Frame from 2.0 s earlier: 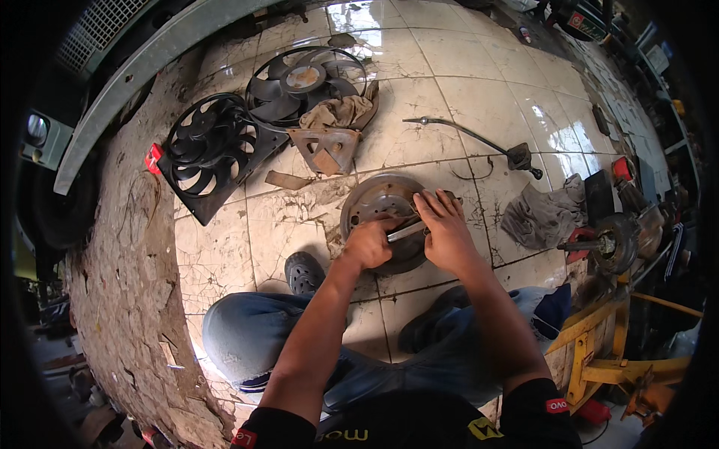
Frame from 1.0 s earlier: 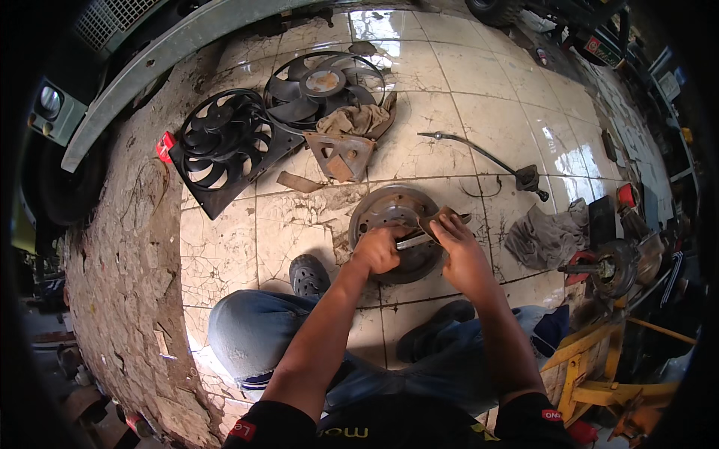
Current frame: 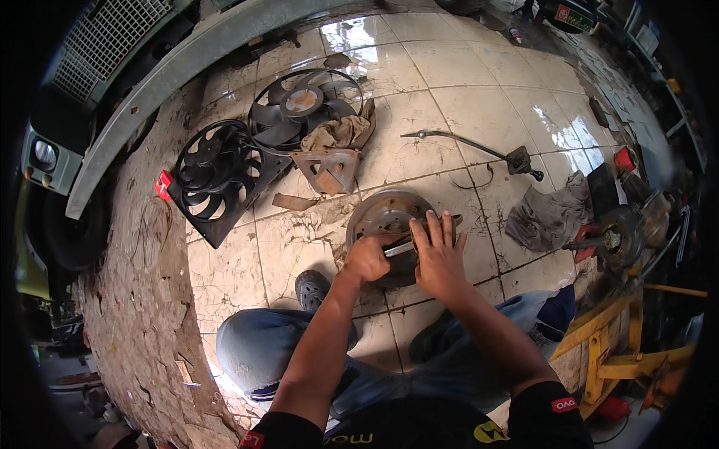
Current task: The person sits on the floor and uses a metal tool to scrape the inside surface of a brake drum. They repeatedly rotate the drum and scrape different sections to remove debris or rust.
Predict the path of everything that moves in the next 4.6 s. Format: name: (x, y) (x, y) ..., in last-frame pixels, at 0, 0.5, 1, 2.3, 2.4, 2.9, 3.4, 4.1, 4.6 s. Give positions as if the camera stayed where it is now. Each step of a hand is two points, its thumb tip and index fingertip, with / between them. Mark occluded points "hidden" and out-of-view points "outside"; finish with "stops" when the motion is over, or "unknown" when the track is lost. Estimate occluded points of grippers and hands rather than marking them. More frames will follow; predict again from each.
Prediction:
curved metal part with shiny edge: (404, 247) (408, 244) (400, 239) (406, 237) (402, 238) (399, 239) (389, 243) (404, 238) (397, 239)
brown sandpaper piece: (418, 233) (430, 217) (425, 211) (432, 215) (422, 217) (414, 223) (402, 232) (428, 215) (409, 224)
right hand: (425, 262)/(416, 221) (424, 249)/(423, 208) (428, 233)/(423, 201) (434, 235)/(432, 201) (426, 241)/(422, 205) (422, 243)/(414, 212) (410, 255)/(394, 228) (428, 236)/(424, 206) (418, 244)/(409, 212)

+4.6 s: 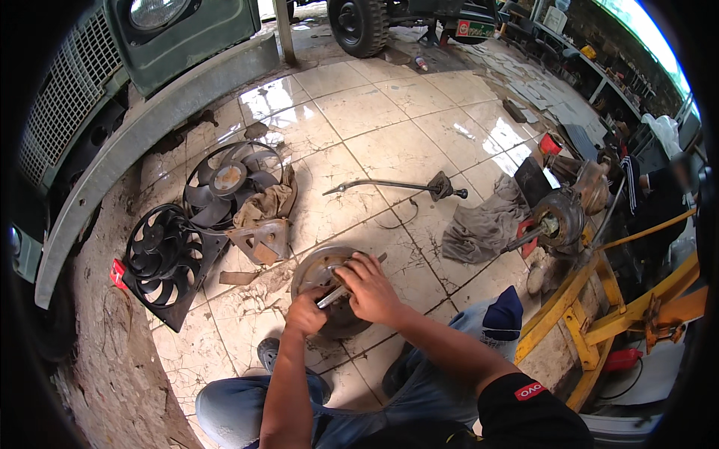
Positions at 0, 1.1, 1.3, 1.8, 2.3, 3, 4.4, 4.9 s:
brown sandpaper piece: (343, 277) (370, 261) (349, 278) (344, 283) (353, 274) (348, 279) (359, 262) (362, 261)
right hand: (356, 293)/(339, 267) (371, 279)/(364, 250) (358, 291)/(345, 263) (357, 294)/(342, 268) (363, 289)/(349, 260) (357, 301)/(343, 266) (362, 266)/(357, 256) (362, 264)/(362, 254)

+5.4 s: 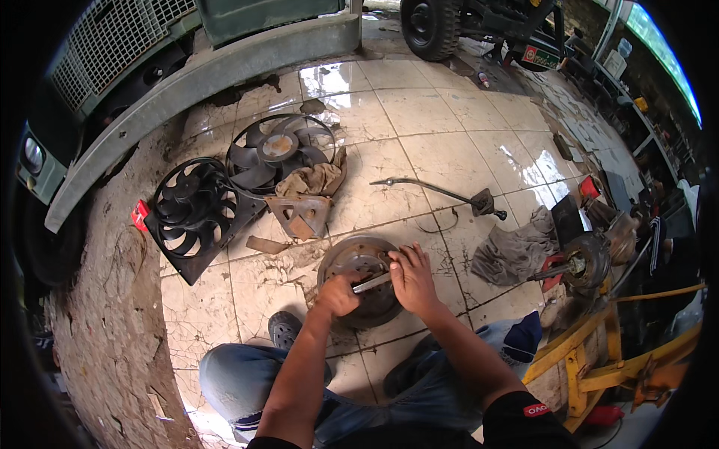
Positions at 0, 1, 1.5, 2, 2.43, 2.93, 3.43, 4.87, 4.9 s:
curved metal part with shiny edge: (374, 282) (370, 285) (378, 282) (383, 279) (381, 278) (379, 280) (378, 275) (358, 284) (360, 283)
brown sandpaper piece: (390, 260) (381, 273) (392, 258) (405, 253) (404, 253) (398, 260) (408, 253) (373, 281) (376, 276)
right hand: (393, 265)/(393, 253) (386, 270)/(385, 257) (401, 261)/(397, 252) (411, 251)/(408, 248) (404, 255)/(403, 249) (403, 258)/(404, 247) (417, 249)/(413, 242) (388, 267)/(391, 248) (390, 265)/(392, 247)

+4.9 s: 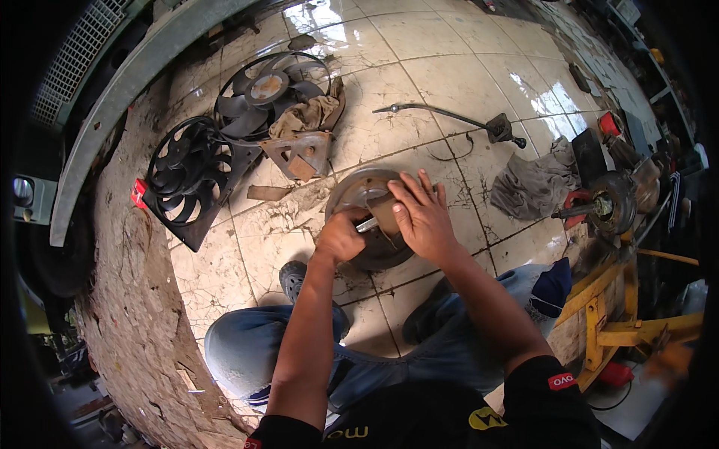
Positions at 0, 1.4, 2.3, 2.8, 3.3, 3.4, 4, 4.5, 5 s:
curved metal part with shiny edge: (370, 223) (391, 215) (376, 223) (371, 220) (381, 213) (390, 207) (375, 209) (376, 204) (386, 206)
brown sandpaper piece: (386, 214) (425, 189) (392, 206) (391, 207) (407, 196) (432, 190) (400, 194) (405, 188) (409, 187)
right hand: (401, 202)/(403, 180) (433, 183)/(433, 173) (403, 205)/(401, 183) (404, 202)/(405, 180) (419, 209)/(421, 172) (430, 212)/(439, 170) (406, 223)/(398, 178) (416, 219)/(414, 170) (416, 217)/(416, 172)

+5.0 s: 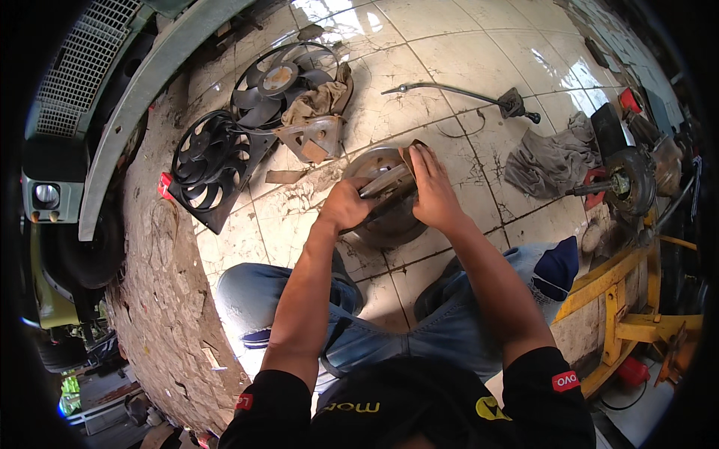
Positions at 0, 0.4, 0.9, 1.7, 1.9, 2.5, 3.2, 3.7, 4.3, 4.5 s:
curved metal part with shiny edge: (389, 183) (396, 182) (373, 191) (392, 193) (379, 202) (390, 194) (376, 202) (375, 201) (395, 193) (378, 200)
brown sandpaper piece: (410, 163) (411, 160) (399, 163) (413, 162) (382, 184) (416, 162) (388, 180) (386, 179) (420, 165) (386, 188)
left hand: (371, 205)/(372, 186) (394, 197)/(387, 170) (350, 219)/(352, 208) (364, 213)/(373, 194) (365, 220)/(373, 198) (363, 213)/(365, 182) (359, 213)/(366, 177) (364, 212)/(367, 184) stops
right hand: (420, 193)/(415, 148) (418, 192)/(409, 150) (411, 191)/(396, 148) (421, 186)/(414, 151) (401, 205)/(380, 170) (422, 189)/(419, 150) (401, 205)/(381, 182) (400, 204)/(380, 177) (426, 189)/(420, 160) (402, 203)/(385, 174)

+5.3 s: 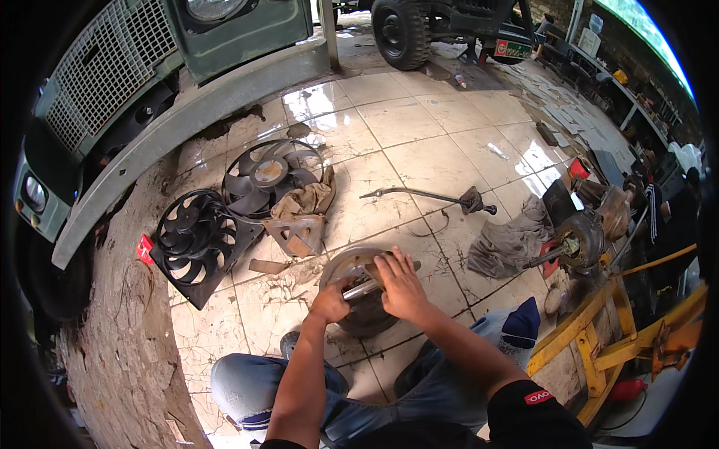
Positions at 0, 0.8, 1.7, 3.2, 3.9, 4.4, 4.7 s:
curved metal part with shiny edge: (365, 288) (371, 285) (362, 288) (354, 279) (360, 280) (358, 278) (372, 277)
brown sandpaper piece: (377, 272) (388, 263) (379, 268) (373, 259) (385, 261) (379, 264) (406, 258)
right hand: (390, 290)/(382, 256) (397, 288)/(387, 250) (386, 288)/(378, 256) (391, 288)/(377, 255) (393, 284)/(387, 250) (390, 290)/(381, 251) (403, 281)/(409, 243)

